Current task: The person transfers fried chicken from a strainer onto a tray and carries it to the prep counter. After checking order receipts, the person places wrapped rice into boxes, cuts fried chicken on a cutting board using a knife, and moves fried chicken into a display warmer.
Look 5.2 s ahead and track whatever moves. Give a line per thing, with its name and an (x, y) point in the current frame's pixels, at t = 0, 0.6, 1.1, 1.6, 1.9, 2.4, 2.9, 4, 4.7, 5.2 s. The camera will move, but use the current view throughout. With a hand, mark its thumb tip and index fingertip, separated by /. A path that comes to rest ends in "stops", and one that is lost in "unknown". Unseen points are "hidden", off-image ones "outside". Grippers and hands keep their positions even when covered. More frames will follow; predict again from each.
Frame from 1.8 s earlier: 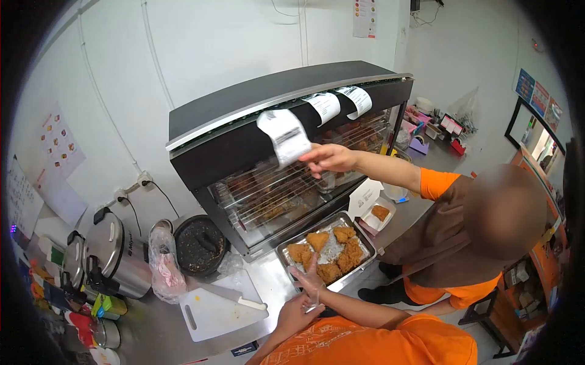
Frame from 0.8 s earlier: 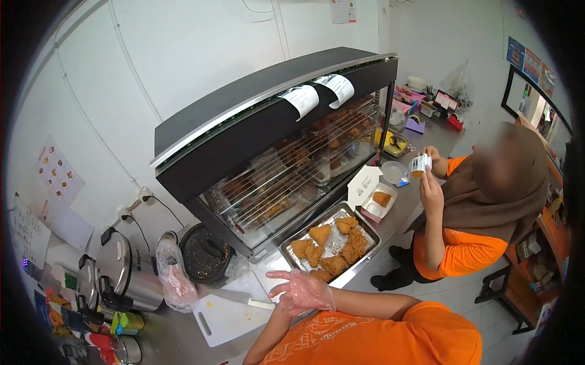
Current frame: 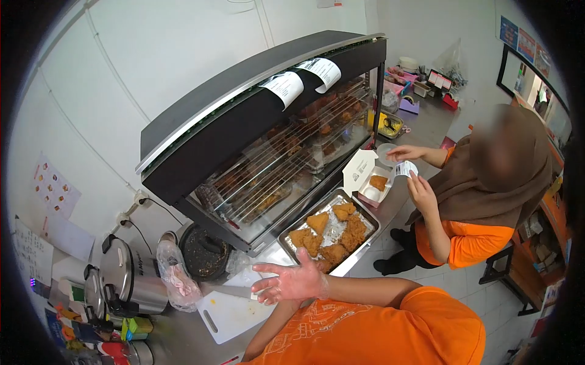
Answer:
dark steel tray of fried chicken: hidden hidden hidden hidden hidden (345, 136) (345, 136) (336, 149) (366, 156) (370, 157)
sliding glass warmer door: (340, 128) (340, 128) (340, 128) (340, 128) (340, 128) (345, 124) (292, 168) (287, 169) stops
left hand: (303, 254)/(318, 252) (272, 270)/(280, 271) (282, 288)/(284, 290) (271, 287)/(273, 289) (239, 257)/(245, 262) (205, 73)/(191, 78) (191, 79)/(166, 101) (204, 74)/(178, 93) (235, 101)/(223, 111) (381, 197)/(381, 202)
right hand: (302, 247)/(252, 267) (311, 236)/(300, 236) (347, 243)/(353, 251) (391, 196)/(389, 200) (387, 141)/(386, 139) (373, 106)/(378, 99) (342, 151)/(337, 137) (341, 149)/(343, 153) (391, 161)/(393, 164) (392, 176)/(399, 182)

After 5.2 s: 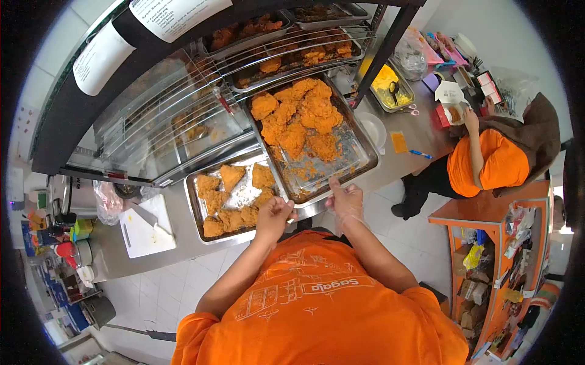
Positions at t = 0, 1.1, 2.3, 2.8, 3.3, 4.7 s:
orange crispy chicken piece: (327, 120) (327, 120) (320, 124) (318, 137) (322, 106) (319, 96)
right hand: (332, 177)/(338, 191) (330, 125)/(344, 106) (328, 119)/(337, 113) (321, 139)/(332, 119) (324, 122)/(326, 106) (291, 154)/(299, 143)

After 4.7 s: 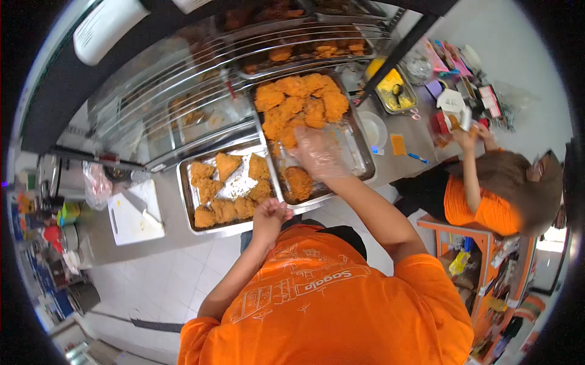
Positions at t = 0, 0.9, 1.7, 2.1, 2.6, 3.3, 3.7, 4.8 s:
dark steel tray of fried chicken: (313, 137) (301, 127) (303, 131) (304, 129) (296, 129) (290, 128) (300, 126) (308, 126)
golden fried chicken piece: (261, 191) (261, 191) (261, 191) (261, 191) (261, 191) (334, 204) (316, 114) (315, 112)
golden fried chicken piece: (259, 168) (259, 168) (259, 168) (259, 168) (259, 168) (259, 168) (259, 168) (307, 201)
left hand: (283, 204)/(283, 206) (250, 173)/(251, 176) (263, 185)/(264, 186) (274, 190)/(274, 186) (297, 209)/(288, 185) (288, 199)/(285, 183) (291, 189)/(286, 184) (282, 185)/(281, 182)
right hand: (294, 147)/(303, 137) (323, 125)/(319, 117) (311, 128)/(310, 119) (302, 148)/(303, 137) (261, 202)/(265, 188) (334, 209)/(335, 203) (322, 128)/(324, 114) (308, 211)/(305, 198)

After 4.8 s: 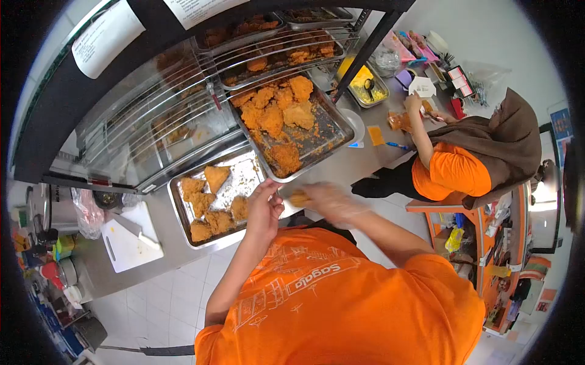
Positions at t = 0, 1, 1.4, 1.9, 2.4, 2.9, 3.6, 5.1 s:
dark steel tray of fried chicken: (292, 126) (288, 125) (280, 127) (278, 125) (284, 127) (281, 127) (277, 123) (273, 124)
golden fried chicken piece: (300, 197) (322, 121) (319, 115) stops
golden fried chicken piece: (240, 209) (240, 209) (240, 209) (249, 206) (336, 145) (308, 132) stops
triangular fried chicken piece: (216, 177) (216, 177) (216, 177) (216, 177) (216, 177) (216, 177) (210, 183) (275, 133)
left hand: (275, 184)/(273, 181) (282, 185)/(276, 181) (296, 192)/(278, 176) (295, 190)/(275, 175) (286, 190)/(276, 175) (287, 191)/(278, 175) (298, 197)/(293, 178) (298, 196)/(296, 182)
right hand: (303, 205)/(298, 194) (334, 113)/(335, 107) (269, 213)/(264, 200) (248, 212)/(242, 199) (339, 145)/(325, 142) (313, 131)/(319, 118) (212, 188)/(205, 179) (194, 206)/(190, 204)

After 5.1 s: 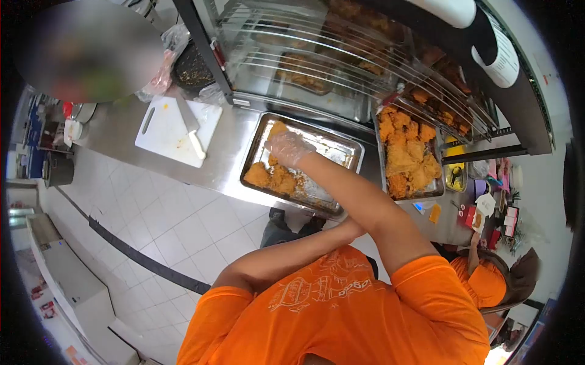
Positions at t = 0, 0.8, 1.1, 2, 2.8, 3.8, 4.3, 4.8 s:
dark steel tray of fried chicken: (409, 152) (416, 158) (411, 157) (413, 151) (419, 161) (414, 153) (413, 157) (410, 151)
golden fried chicken piece: (277, 155) (438, 148) (433, 143) hidden (437, 149) hidden hidden hidden
golden fried chicken piece: (278, 130) (278, 130) (278, 130) (340, 131) (438, 178) stops
golden fried chicken piece: (282, 181) (282, 181) (282, 181) (282, 181) (282, 181) (340, 160) (416, 145) (417, 146)
left hand: (385, 219)/(387, 206) (384, 198)/(382, 194) (383, 208)/(383, 195) (381, 212)/(384, 198) (385, 203)/(383, 194) (380, 212)/(381, 194) stops
right hand: (278, 152)/(275, 148) (444, 164)/(448, 148) (431, 154)/(434, 139) (362, 136)/(339, 109) (452, 185)/(454, 167) (345, 171)/(337, 145) (422, 144)/(429, 141) (275, 174)/(263, 159)

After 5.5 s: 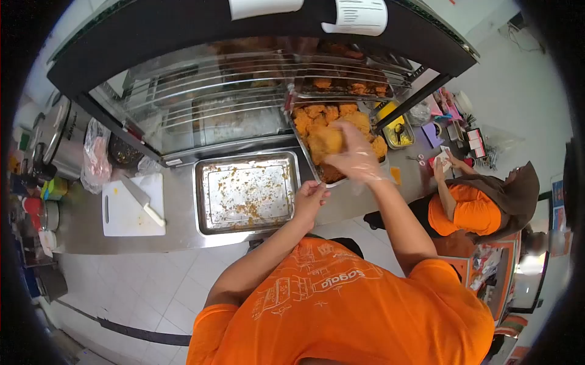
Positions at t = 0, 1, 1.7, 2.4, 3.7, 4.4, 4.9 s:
shiny steel tray: (247, 193) (247, 193) (247, 193) (247, 193) (247, 193) (245, 194) (246, 215)
dark steel tray of fried chicken: (336, 141) (337, 141) (335, 141) (332, 126) (324, 108) stops
golden fried chicken piece: (328, 141) (315, 144) (314, 145) (311, 120) hidden hidden hidden
left hand: (323, 185)/(321, 186) (316, 185)/(314, 188) (309, 181)/(307, 183) (308, 157)/(302, 153) (308, 208)/(300, 206) (210, 217)/(194, 214) (218, 264)/(209, 260)
right hand: (329, 158)/(334, 128) (328, 154)/(317, 136) (329, 155)/(321, 138) (355, 161)/(354, 161) (301, 172)/(286, 185) (318, 204)/(325, 184) (298, 211)/(297, 209)

